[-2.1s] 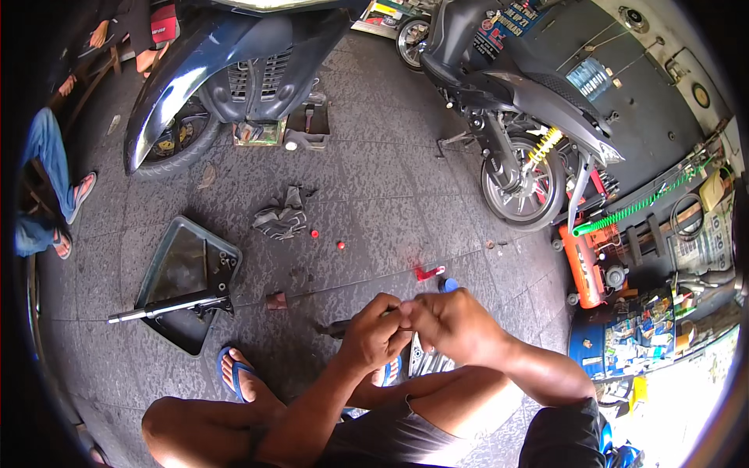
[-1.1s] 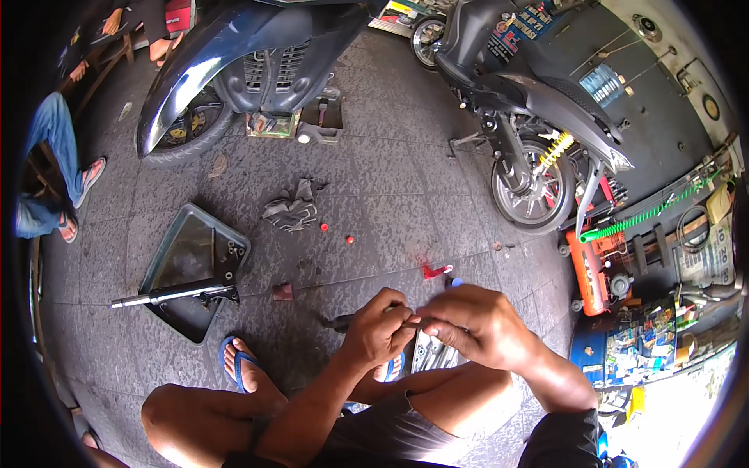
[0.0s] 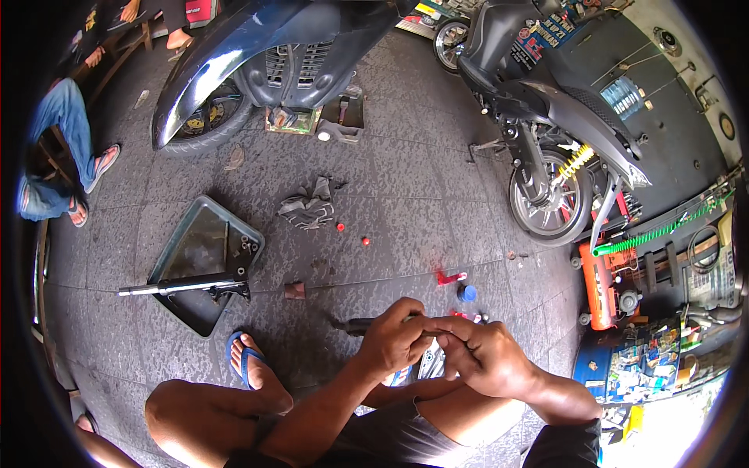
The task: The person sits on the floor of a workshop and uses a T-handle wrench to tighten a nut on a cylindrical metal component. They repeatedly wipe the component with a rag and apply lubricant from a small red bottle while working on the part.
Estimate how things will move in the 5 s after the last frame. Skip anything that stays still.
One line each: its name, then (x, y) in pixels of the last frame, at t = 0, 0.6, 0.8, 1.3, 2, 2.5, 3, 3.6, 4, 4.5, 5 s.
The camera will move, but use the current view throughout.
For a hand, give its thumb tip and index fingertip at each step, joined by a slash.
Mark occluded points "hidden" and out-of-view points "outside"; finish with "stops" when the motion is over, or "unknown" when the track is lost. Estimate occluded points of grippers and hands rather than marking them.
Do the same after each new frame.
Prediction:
black fork leg with silver end: (364, 326) (362, 327) (359, 328) (361, 330) (358, 332) (354, 334) (355, 331) (368, 317) (366, 326) (373, 326) (358, 309)
L-shaped hex key: (433, 333) (440, 338) (432, 334) (439, 338) (438, 340) (437, 342) (437, 333) (450, 301) (454, 319) (463, 327) (329, 244)
left hand: (431, 334)/(427, 325) (428, 336)/(425, 326) (430, 333)/(425, 325) (431, 336)/(427, 329) (430, 335)/(430, 328) (433, 342)/(428, 335) (436, 336)/(427, 312) (447, 292)/(426, 286) (444, 339)/(431, 318) (449, 333)/(433, 321) (319, 273)/(345, 267)
right hand: (436, 352)/(429, 323) (449, 339)/(442, 308) (440, 346)/(438, 320) (448, 310)/(435, 328) (423, 362)/(423, 327) (453, 347)/(447, 328) (455, 336)/(455, 324) (465, 299)/(471, 316) (467, 316)/(481, 322) (472, 333)/(481, 317) (454, 383)/(446, 385)

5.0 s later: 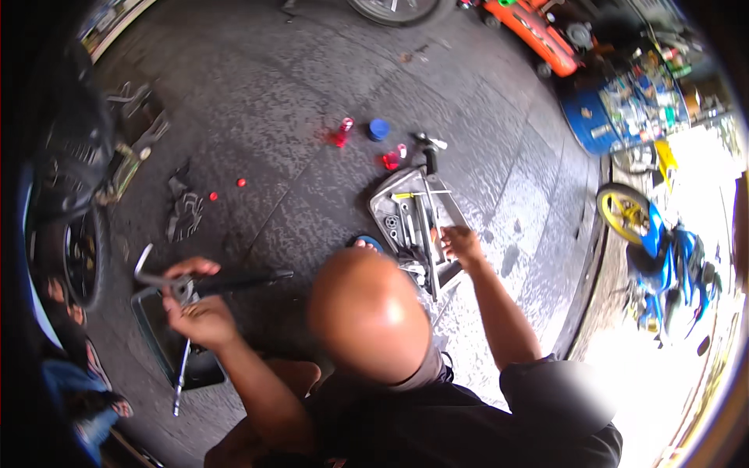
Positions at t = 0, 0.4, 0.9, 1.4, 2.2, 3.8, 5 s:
black fork leg with silver end: (228, 283) (226, 277) (231, 277) (235, 277) (243, 293) (217, 292) (269, 290)
L-shaped hex key: (147, 274) (123, 280) (126, 284) (129, 288) (238, 231) (222, 231) hidden
long steel axle rod: (169, 307) (169, 307) (169, 307) (169, 307) (169, 307) (235, 288) (232, 358)
black and gray cloth: hidden (416, 263) (460, 265) (472, 241) stops
left hand: (162, 302)/(182, 266) (148, 297)/(166, 267) unknown
right hand: (446, 228)/(441, 236) (413, 273)/(422, 260) (463, 247)/(463, 261) (447, 258)/(448, 254) (239, 238)/(242, 202) (237, 209)/(220, 208) (454, 178)/(451, 180)

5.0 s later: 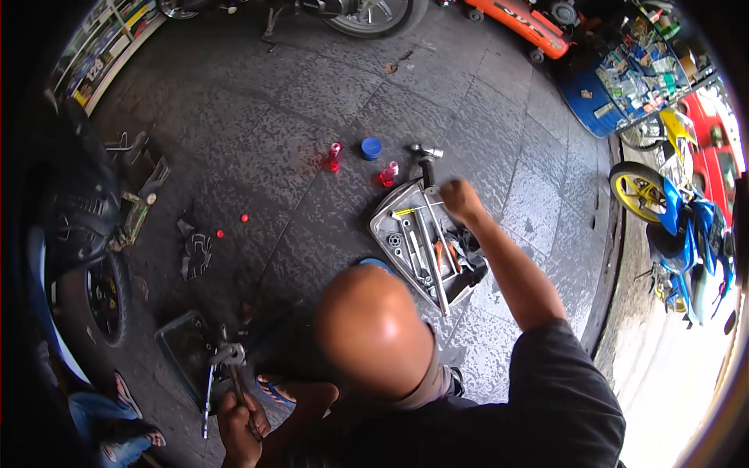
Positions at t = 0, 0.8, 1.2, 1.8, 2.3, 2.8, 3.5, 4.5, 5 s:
black fork leg with silver end: (263, 330) (261, 343) (254, 347) (251, 344) (249, 349) (257, 346) (266, 345) (269, 329) (258, 330)
L-shaped hex key: hidden hidden (272, 331) (276, 331) (289, 330) (299, 334) (311, 335) (349, 324) (319, 330)
long steel axle rod: (240, 392) (261, 401) (255, 383) (241, 386) (237, 388) (238, 388) (243, 389) (247, 383) (246, 378)
T-handle socket wrench: (431, 260) (431, 260) (420, 261) (394, 263) (379, 295) (373, 300) (389, 316) (381, 347) (369, 351)
left hand: (237, 408)/(244, 411) (271, 418)/(278, 419) (278, 409)/(284, 408) (263, 403)/(273, 405) (261, 406)/(273, 408) (263, 403)/(273, 406) (270, 402)/(281, 405) (283, 399)/(303, 404) (277, 394)/(292, 399)
right hand: (431, 190)/(430, 192) (429, 243)/(442, 244) (454, 252)/(456, 250) (510, 259)/(493, 268) (474, 264)/(461, 266) (481, 264)/(466, 261) (496, 288)/(479, 284) (498, 356)/(476, 351) (479, 354)/(460, 349)

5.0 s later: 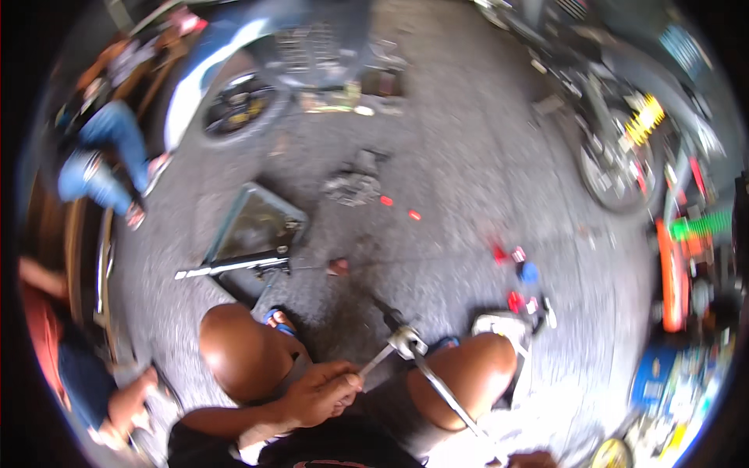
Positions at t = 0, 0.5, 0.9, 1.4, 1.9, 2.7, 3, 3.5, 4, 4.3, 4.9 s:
black fork leg with silver end: (396, 325) (395, 347) (388, 330) (402, 338) (402, 327) (397, 315) (409, 314) (408, 313) (384, 303) (377, 313) (404, 360)
long steel axle rod: (377, 359) (373, 365) (361, 357) (376, 359) (379, 355) (309, 285) (275, 290) (235, 295) stops
T-handle socket wrench: (466, 419) (464, 428) (545, 409) hidden hidden hidden hidden hidden hidden (476, 394) (476, 394)
black and gray cloth: hidden hidden hidden hidden hidden hidden hidden hidden hidden (503, 382) (452, 298)
left hand: (353, 376)/(358, 388) (347, 382)/(346, 392) (337, 370)/(339, 381) (350, 370)/(352, 383) (366, 362)/(368, 375) (319, 290)/(327, 294) (271, 285)/(279, 293) (289, 276)/(283, 278) (398, 289)/(365, 234) (366, 296)/(339, 233) (436, 364)/(422, 310)
right hand: outside/(491, 458) (516, 463)/(502, 457) (549, 454)/(531, 450) (485, 401)/(482, 403) (453, 356)/(476, 333) (439, 304)/(461, 307) (452, 308)/(472, 308) (444, 305)/(471, 305) (518, 297)/(512, 288) (497, 396)/(511, 387) (481, 362)/(473, 342)

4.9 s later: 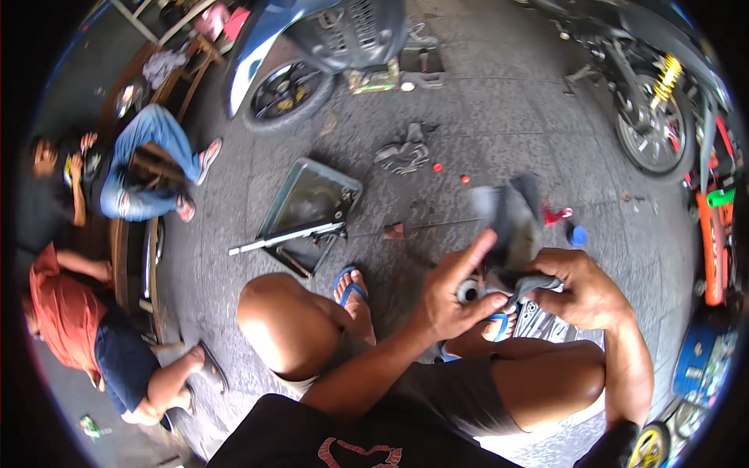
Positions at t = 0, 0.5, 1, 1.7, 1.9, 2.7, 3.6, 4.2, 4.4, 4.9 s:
black fork leg with silver end: (468, 291) (433, 329) (441, 320) (449, 311) (456, 317) (449, 326) (400, 383) (399, 380) (405, 369) (405, 373)
crumpled gray rag: (404, 152) (404, 152) (414, 193) (430, 287) stops
black and gray cloth: (511, 228) (406, 277) (393, 282) (483, 332) (469, 337) hidden hidden hidden hidden hidden
left hand: (499, 297)/(485, 238) (431, 341)/(431, 314) (414, 320)/(411, 291) (485, 387)/(512, 363) (468, 384)/(488, 363) (455, 361)/(448, 355) (414, 365)/(411, 368) (416, 364)/(414, 366) (419, 356)/(417, 356) (420, 358)/(417, 361)
right hand: (542, 295)/(533, 274) (459, 192)/(465, 190) (420, 221)/(423, 218) (505, 349)/(483, 350) (487, 340)/(464, 344) (455, 350)/(443, 363) (433, 381)/(415, 385) (416, 386)/(406, 390) (426, 370)/(415, 377) (422, 376)/(412, 380)

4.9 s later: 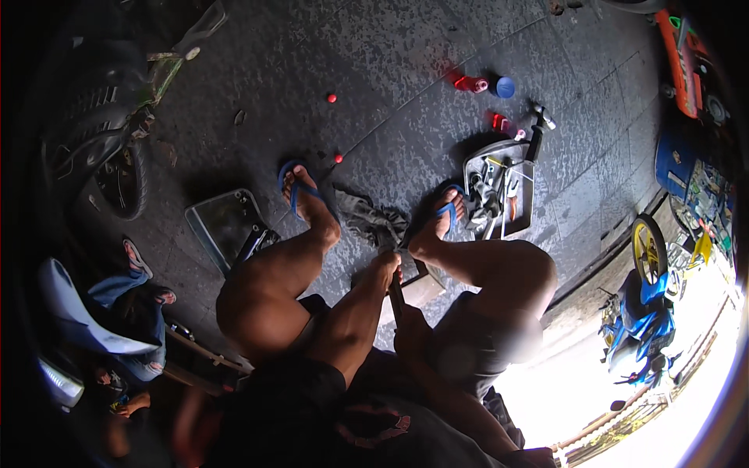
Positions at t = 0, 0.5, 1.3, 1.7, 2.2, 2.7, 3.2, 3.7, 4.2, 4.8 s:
black fork leg with silver end: (397, 295) (402, 291) (390, 278) (385, 299) (366, 294) (370, 288) (366, 289) (386, 268) (363, 287) (366, 299)
long steel axle rod: (262, 274) (262, 274) (262, 274) (262, 274) (262, 274) (262, 274) (262, 274) (262, 274) (258, 266) (328, 347)
left hand: (401, 261)/(400, 264) (398, 219)/(391, 220) (358, 241)/(355, 239) (272, 250)/(271, 250) (371, 315)/(368, 267) (389, 309)/(389, 279) (387, 309)/(384, 278) (397, 285)/(390, 258) (277, 253)/(273, 260) (338, 325)/(330, 322)
right hand: (407, 312)/(403, 310) (404, 316)/(406, 311) (394, 323)/(396, 307) (421, 301)/(407, 289) (368, 314)/(369, 294) (469, 406)/(466, 390) (570, 419)/(568, 415) (420, 327)/(401, 284) (378, 287)/(360, 268) (392, 297)/(362, 288)

